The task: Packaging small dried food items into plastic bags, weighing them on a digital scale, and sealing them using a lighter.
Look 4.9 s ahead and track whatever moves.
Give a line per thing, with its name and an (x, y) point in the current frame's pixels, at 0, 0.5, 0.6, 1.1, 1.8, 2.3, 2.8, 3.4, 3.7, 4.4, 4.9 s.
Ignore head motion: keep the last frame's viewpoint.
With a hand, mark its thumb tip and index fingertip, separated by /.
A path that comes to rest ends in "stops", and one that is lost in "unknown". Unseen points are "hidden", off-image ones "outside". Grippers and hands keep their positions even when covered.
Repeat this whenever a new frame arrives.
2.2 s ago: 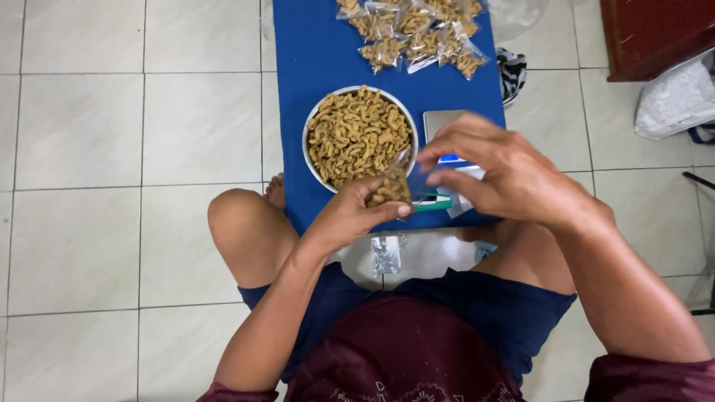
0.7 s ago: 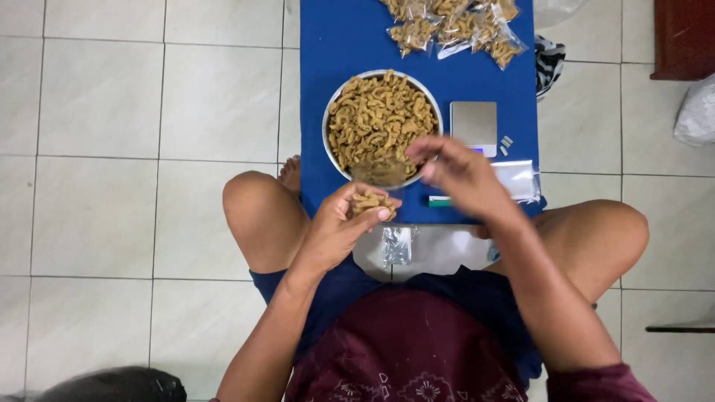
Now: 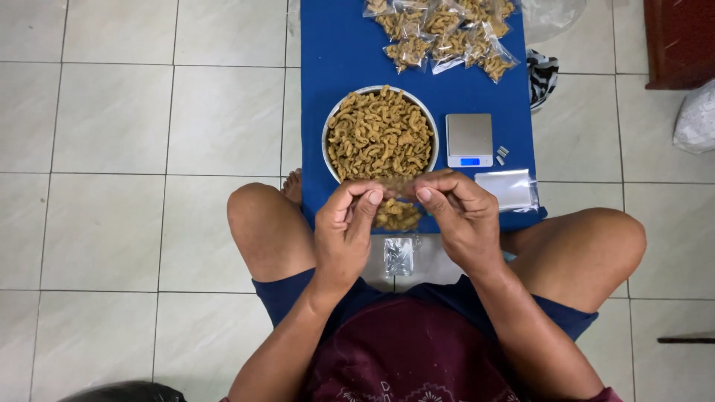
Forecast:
small clear bag of dried snacks: (397, 207) (407, 219) (403, 221) (426, 244) (423, 227) (417, 233) (431, 249) (417, 234) (417, 232) (406, 219) (381, 219)
green stapler: (436, 195) (436, 195) (436, 195) (436, 195) (436, 195) (436, 195) (436, 195) (436, 195) (436, 195) (436, 195) (435, 213)
left hand: (377, 190)/(389, 190) (409, 215)/(404, 192) (398, 202)/(401, 196) (405, 219)/(414, 221) (406, 221)/(409, 209) (401, 218)/(405, 213) (402, 229)/(414, 226) (401, 224)/(398, 192) (402, 226)/(410, 214) (395, 205)/(400, 202) (374, 204)/(379, 204)
right hand: (421, 192)/(416, 189) (412, 209)/(407, 205) (418, 207)/(410, 206) (446, 222)/(436, 225) (430, 208)/(440, 180) (427, 209)/(420, 209) (445, 221)/(442, 226) (440, 218)/(444, 204) (434, 213)/(440, 179) (428, 206)/(424, 210) (437, 226)/(434, 199)

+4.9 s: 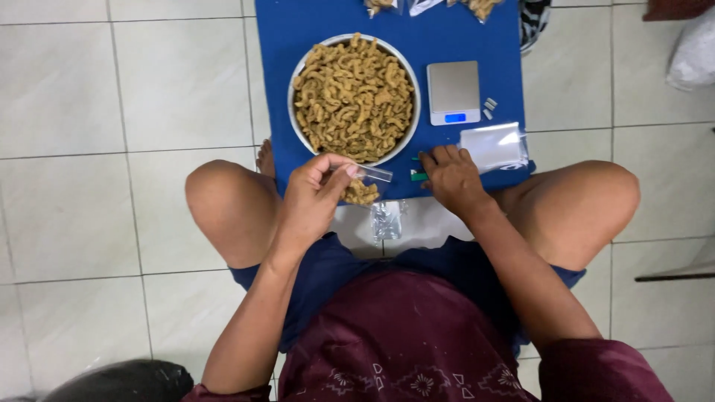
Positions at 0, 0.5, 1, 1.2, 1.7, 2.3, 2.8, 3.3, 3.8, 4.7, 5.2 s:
small clear bag of dried snacks: (362, 186) (363, 190) (372, 198) (375, 199) (377, 201) (380, 208) (370, 211) (368, 209) (372, 212) (373, 184) (391, 161)
green stapler: (423, 173) (433, 169) (401, 198) (393, 201) (387, 196) (421, 186) (406, 196) (387, 200) (389, 202) (411, 168) (432, 167)
left hand: (353, 171)/(359, 170) (357, 175)/(363, 176) (373, 179)/(374, 185) (373, 184)/(375, 191) (375, 188)/(377, 193) (377, 190)/(379, 186) (365, 190)/(368, 186) (368, 193)/(369, 198) (368, 193)/(371, 203) (351, 163)/(358, 161) (382, 154)/(375, 135)
right hand: (428, 185)/(424, 156) (445, 178)/(428, 163) (406, 209)/(405, 191) (397, 210)/(407, 197) (394, 204)/(403, 192) (401, 195)/(397, 178) (393, 215)/(386, 178) (386, 207)/(406, 198) (391, 210)/(400, 198) (404, 174)/(414, 155) (391, 181)/(392, 165)

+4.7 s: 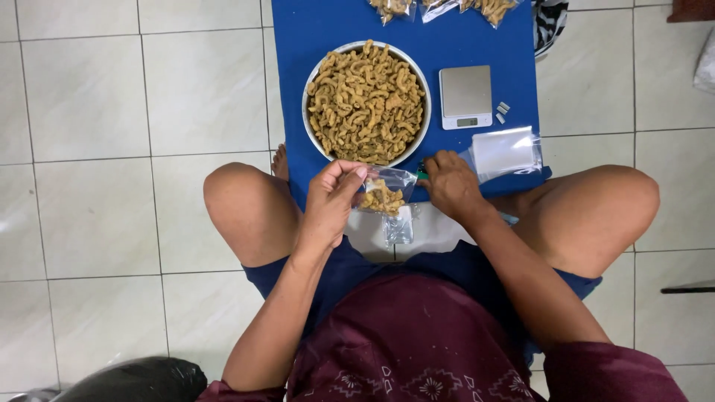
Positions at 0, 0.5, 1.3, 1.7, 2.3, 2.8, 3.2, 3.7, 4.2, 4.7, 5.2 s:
small clear bag of dried snacks: (384, 192) (403, 169) (441, 29) (434, 39) stops
green stapler: (423, 175) (442, 175) stops
small clear plastic bag: hidden hidden hidden hidden (495, 154) (489, 155) (491, 153) (456, 164) (424, 168) (410, 179) (397, 176)
left hand: (364, 171)/(371, 169) (394, 162)/(388, 144) (300, 122)/(290, 102) (297, 115)/(293, 103) (296, 116)/(295, 105) (299, 115)/(298, 105) (298, 117)/(297, 106) (424, 183)/(422, 165) (417, 180)/(405, 188) (396, 189)/(388, 201) (390, 187)/(379, 201)
right hand: (416, 181)/(426, 162) (402, 189)/(404, 173) (446, 31)/(444, 42) (501, 89)/(498, 89) (514, 152)/(533, 149) (531, 144)/(523, 150) (534, 141)/(528, 148) (504, 159)/(498, 165) (417, 190)/(439, 167) (408, 188)/(420, 192) (400, 184)/(397, 186)

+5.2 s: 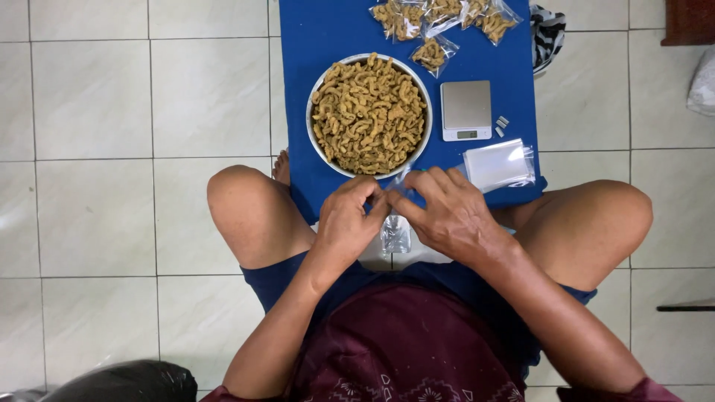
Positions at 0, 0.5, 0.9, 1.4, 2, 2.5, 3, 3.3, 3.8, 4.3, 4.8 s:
small clear plastic bag: (397, 185) (397, 194) (388, 201) (380, 218) (372, 203) (362, 183) (369, 180) stops
pinch of dried snack pieces: hidden hidden hidden hidden hidden (415, 115) (400, 159) (383, 169) (366, 170) stops
left hand: (389, 196)/(378, 209) (385, 191)/(373, 202) (380, 203)/(367, 211) (396, 250)/(384, 177) (382, 218)/(371, 193) (382, 192)/(364, 163) (384, 186)/(364, 155) (388, 187)/(362, 152) (384, 189)/(365, 156) stops
right hand: (400, 194)/(396, 195) (390, 220)/(394, 224) (390, 223)/(386, 219) (402, 225)/(387, 226) (416, 175)/(407, 176) (416, 122)/(413, 112) (400, 170)/(395, 153) (385, 178)/(375, 161) (366, 173)/(361, 160) (372, 173)/(370, 163) (371, 176)/(371, 178)

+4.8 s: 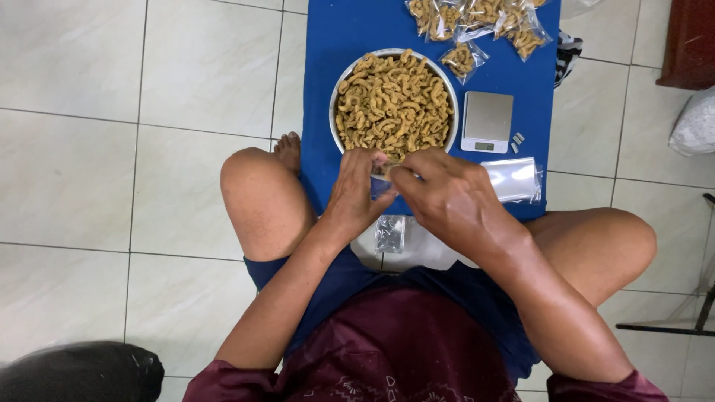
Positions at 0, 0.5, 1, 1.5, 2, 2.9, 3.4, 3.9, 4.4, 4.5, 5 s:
small clear plastic bag: (382, 180) (380, 170) (382, 171) (388, 169) (390, 167) (410, 145) (410, 144) (408, 146) (410, 145) (411, 146) (414, 156)
pinch of dried snack pieces: hidden hidden (416, 147) (429, 149) (404, 159) hidden hidden hidden hidden hidden hidden
left hand: (394, 190)/(385, 157) (394, 186)/(375, 152) (400, 190)/(375, 152) (401, 188)/(383, 146) (403, 179)/(388, 145) (419, 158)/(405, 125) (419, 157)/(404, 124) (420, 159)/(409, 118) (416, 160)/(418, 130) (417, 161)/(420, 128) (416, 170)/(428, 153)
right hand: (398, 177)/(396, 179) (406, 169)/(418, 139) (421, 153)/(409, 135) (427, 165)/(424, 135) (406, 168)/(402, 147) (436, 126)/(436, 115) (430, 134)/(418, 125) (428, 144)/(418, 132) (436, 140)/(431, 122) (437, 140)/(433, 122) (430, 155)/(436, 140)

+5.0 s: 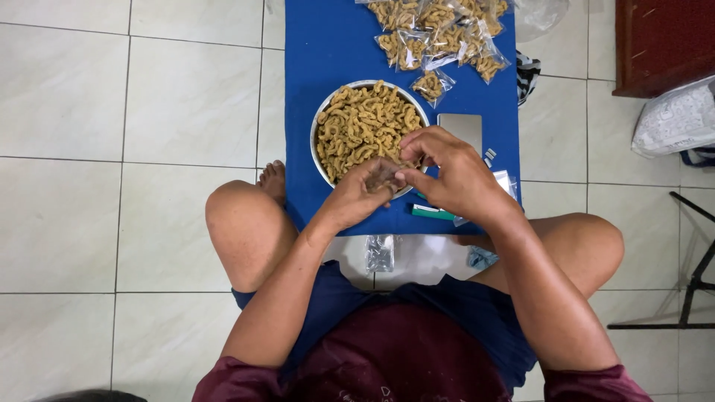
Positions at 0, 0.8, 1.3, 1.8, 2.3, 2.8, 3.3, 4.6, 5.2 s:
small clear plastic bag: (388, 178) (382, 179) (377, 197) (376, 190) (360, 181) (365, 184) (371, 184) (377, 183) (381, 181)
pinch of dried snack pieces: hidden hidden hidden hidden (388, 164) (406, 160) (378, 178) hidden hidden
left hand: (392, 190)/(401, 173) (386, 178)/(388, 158) (398, 211)/(404, 205) (382, 199)/(391, 183) (373, 186)/(376, 170) (379, 195)/(378, 173) (384, 199)/(381, 171) (395, 199)/(391, 165) (374, 176)/(395, 188)
right hand: (402, 176)/(405, 162) (389, 163)/(397, 168) (390, 186)/(398, 200) (398, 181)/(394, 187) (384, 174)/(390, 150) (413, 165)/(403, 154) (390, 179)/(384, 171) (397, 167)/(398, 176) (398, 172)/(402, 169)

